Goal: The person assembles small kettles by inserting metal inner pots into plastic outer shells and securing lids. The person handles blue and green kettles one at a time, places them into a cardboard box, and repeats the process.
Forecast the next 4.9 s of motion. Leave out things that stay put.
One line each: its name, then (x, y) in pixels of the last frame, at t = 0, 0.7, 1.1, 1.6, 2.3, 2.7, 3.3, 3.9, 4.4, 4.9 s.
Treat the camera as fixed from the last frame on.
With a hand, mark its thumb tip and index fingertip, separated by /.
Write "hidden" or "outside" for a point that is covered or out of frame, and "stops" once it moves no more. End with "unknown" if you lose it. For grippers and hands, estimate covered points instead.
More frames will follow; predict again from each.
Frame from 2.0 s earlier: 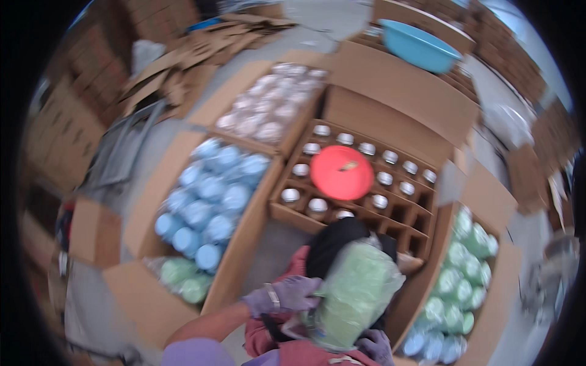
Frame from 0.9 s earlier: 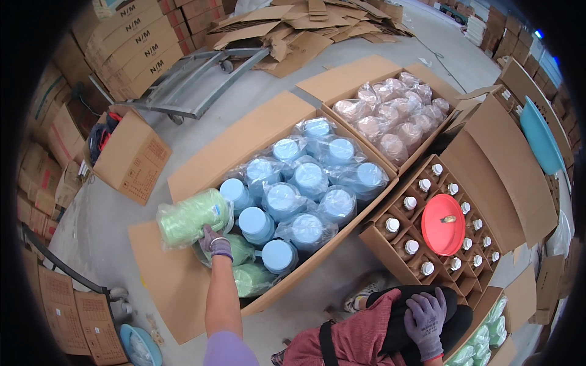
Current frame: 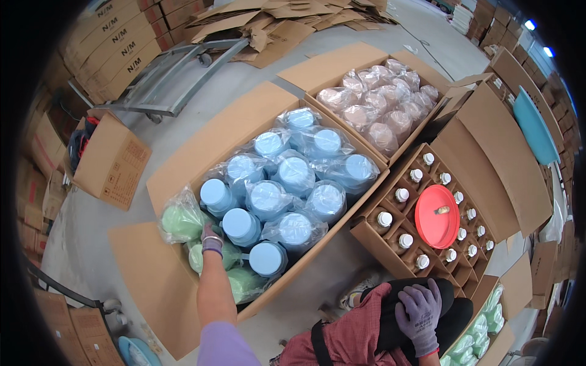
green kettle in a plastic bag: (182, 221) (194, 224) stops
blue cup lid: (266, 258) (280, 253) (483, 267) (463, 248) (439, 225) stops
blue kettle shell: (275, 267) (262, 253) (256, 247) (397, 257) (387, 349) (379, 340) stops
blue kettle base ring: hidden hidden hidden (381, 294) (451, 340) (453, 339) (474, 283) (471, 298) stops
silver inner pot with white cap: (460, 234) (460, 234) (460, 234) (460, 234) (460, 234) (460, 234) (460, 234) (455, 250) (476, 271) (457, 322)
left hand: (208, 219)/(211, 222) (297, 283)/(257, 234) (261, 258)/(241, 234) (381, 324)/(358, 274) (444, 324)/(448, 312) (442, 346)/(451, 305) (467, 299)/(474, 277) (462, 290)/(463, 277) (472, 285)/(470, 257) (464, 329)/(480, 285)
right hand: (400, 305)/(402, 295) (367, 315)/(378, 284) (473, 279)/(470, 273) (494, 273)/(485, 251) (443, 363)/(463, 333) (452, 360)/(465, 333) (469, 290)/(480, 276) (454, 253)/(462, 246) (494, 296)/(493, 289) (450, 350)/(459, 333)

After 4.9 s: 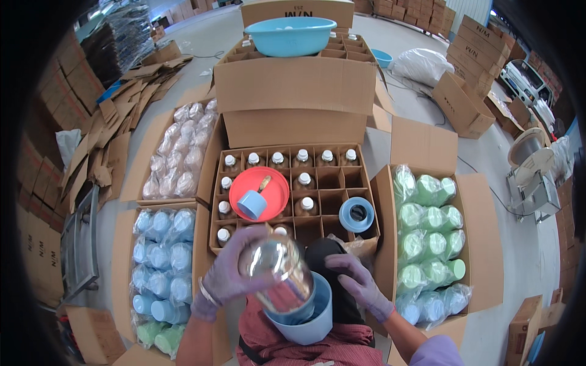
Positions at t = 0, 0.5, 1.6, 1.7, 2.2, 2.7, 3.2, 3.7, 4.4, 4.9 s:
blue kettle shell: (302, 318) (252, 307) (271, 231) (272, 234) (271, 238) (301, 321) (300, 318) (300, 318) (300, 318) (302, 324)
blue kettle base ring: (356, 214) (356, 214) (356, 214) (356, 214) (356, 214) (355, 216) (318, 202) (298, 207) (299, 248) (298, 292)
silver inner pot with white cap: (277, 273) (291, 313) (288, 189) (285, 194) (327, 263) (305, 301) (300, 297) (300, 297) (300, 297) hidden
left hand: (270, 280)/(258, 232) (253, 314)/(252, 293) (291, 221)/(288, 205) (290, 227)/(287, 212) (244, 225)/(255, 210) (310, 320)/(298, 294) (290, 216)/(295, 203) (294, 232)/(290, 200) (293, 289)/(301, 246) (281, 324)/(303, 292)
right hand: (336, 288)/(329, 268) (291, 342)/(276, 284) (257, 203)/(274, 151) (256, 209)/(265, 156) (308, 288)/(320, 230) (351, 223)/(352, 209) (320, 219)/(331, 188) (296, 233)/(302, 197) (326, 235)/(315, 241) (311, 273)/(302, 267)

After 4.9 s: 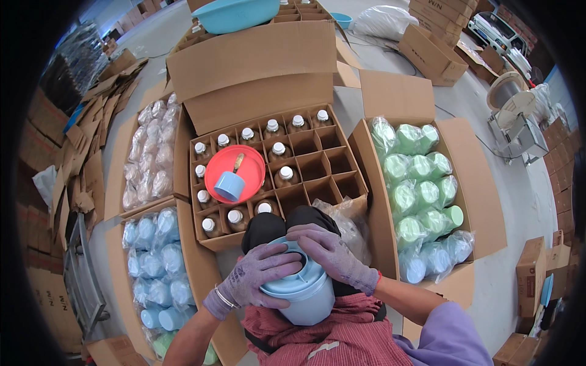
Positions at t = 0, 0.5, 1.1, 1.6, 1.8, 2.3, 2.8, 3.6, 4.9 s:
blue kettle shell: (305, 300) (304, 304) (335, 301) (316, 309) (307, 321) (310, 313) (327, 300) (327, 299) (323, 310)
blue kettle base ring: (293, 267) (295, 272) (370, 286) (339, 297) (317, 314) (319, 305) (344, 288) (350, 285) (330, 300)
left hand: (284, 305)/(298, 266) (281, 266)/(297, 252) (310, 300)/(304, 285) (300, 285)/(308, 285) (301, 285)/(313, 287) (294, 283)/(304, 283) (309, 306)/(313, 287) (305, 285)/(311, 275) (290, 288)/(292, 282)
right hand: (302, 244)/(292, 239) (312, 278)/(305, 255) (368, 258)/(367, 238) (335, 307)/(312, 274) (331, 346)/(299, 302) (332, 328)/(306, 289) (355, 264)/(341, 248) (356, 280)/(344, 238) (347, 321)/(315, 282)

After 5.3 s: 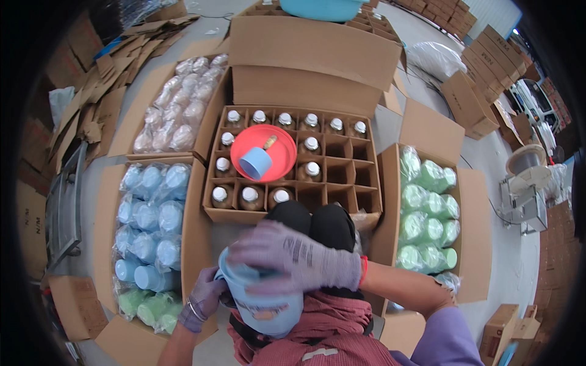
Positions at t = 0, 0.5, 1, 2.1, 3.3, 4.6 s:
blue cup lid: (255, 163) (253, 165) (252, 182) (273, 243) (314, 246) (291, 247)
blue kettle shell: (266, 302) (206, 234) (216, 209) (285, 293) (314, 292) (316, 301)
blue kettle base ring: (252, 265) (177, 233) (181, 215) hidden hidden hidden
clear plastic bag: (430, 258) (430, 258) (430, 258) (424, 260) (342, 134) (297, 288)
left hand: (228, 283)/(234, 272) (213, 253)/(214, 255) (211, 238)/(212, 241) (227, 221)/(227, 207) (297, 174)/(300, 161) (237, 306)/(239, 305)
right hand: (258, 292)/(234, 254) (259, 178)/(269, 146) (253, 210)/(255, 163) (427, 263)/(428, 267) (347, 183)/(349, 157) (431, 266)/(430, 262)

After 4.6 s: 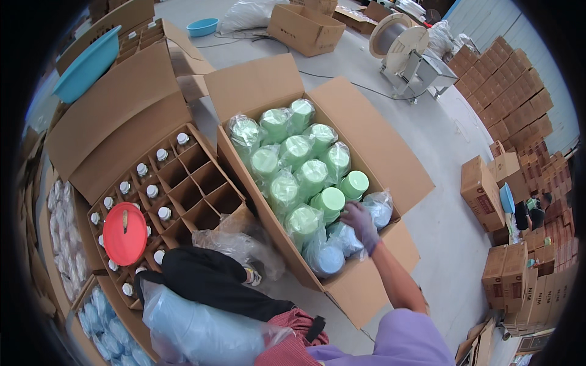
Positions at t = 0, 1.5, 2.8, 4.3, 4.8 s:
blue cup lid: (165, 308) (404, 163) (361, 184) stops
blue kettle shell: (224, 336) (379, 174) (357, 198) stops
clear plastic bag: (211, 329) (393, 167) (363, 190) stops
green kettle shell: (347, 192) (289, 196) (147, 276) (215, 321) (215, 321)
green cup lid: (355, 183) (335, 220) (219, 280) (123, 233) (123, 233)
green kettle base ring: hidden (263, 178) (98, 273) (147, 274) (174, 216)
left hand: outside/(193, 365) (249, 182)/(275, 182) (114, 302)/(109, 279) (139, 295)/(144, 274) (159, 261)/(153, 244)
right hand: (347, 206)/(344, 202) (325, 248)/(322, 235) (219, 317)/(215, 250) (154, 241)/(150, 238) (174, 211)/(179, 206)

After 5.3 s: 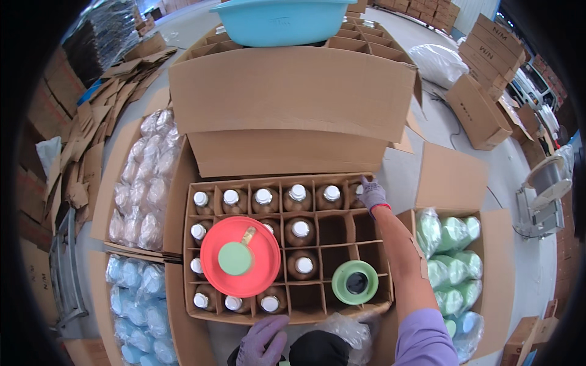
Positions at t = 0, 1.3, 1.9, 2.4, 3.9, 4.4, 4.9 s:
green kettle base ring: (354, 282) (354, 282) (354, 282) (354, 282) (354, 282) (334, 286) outside
silver inner pot with white cap: (360, 193) outside outside hidden outside outside outside
left hand: (283, 337)/(285, 321) outside outside unknown
right hand: (356, 195)/(363, 180) outside/(336, 365) outside unknown

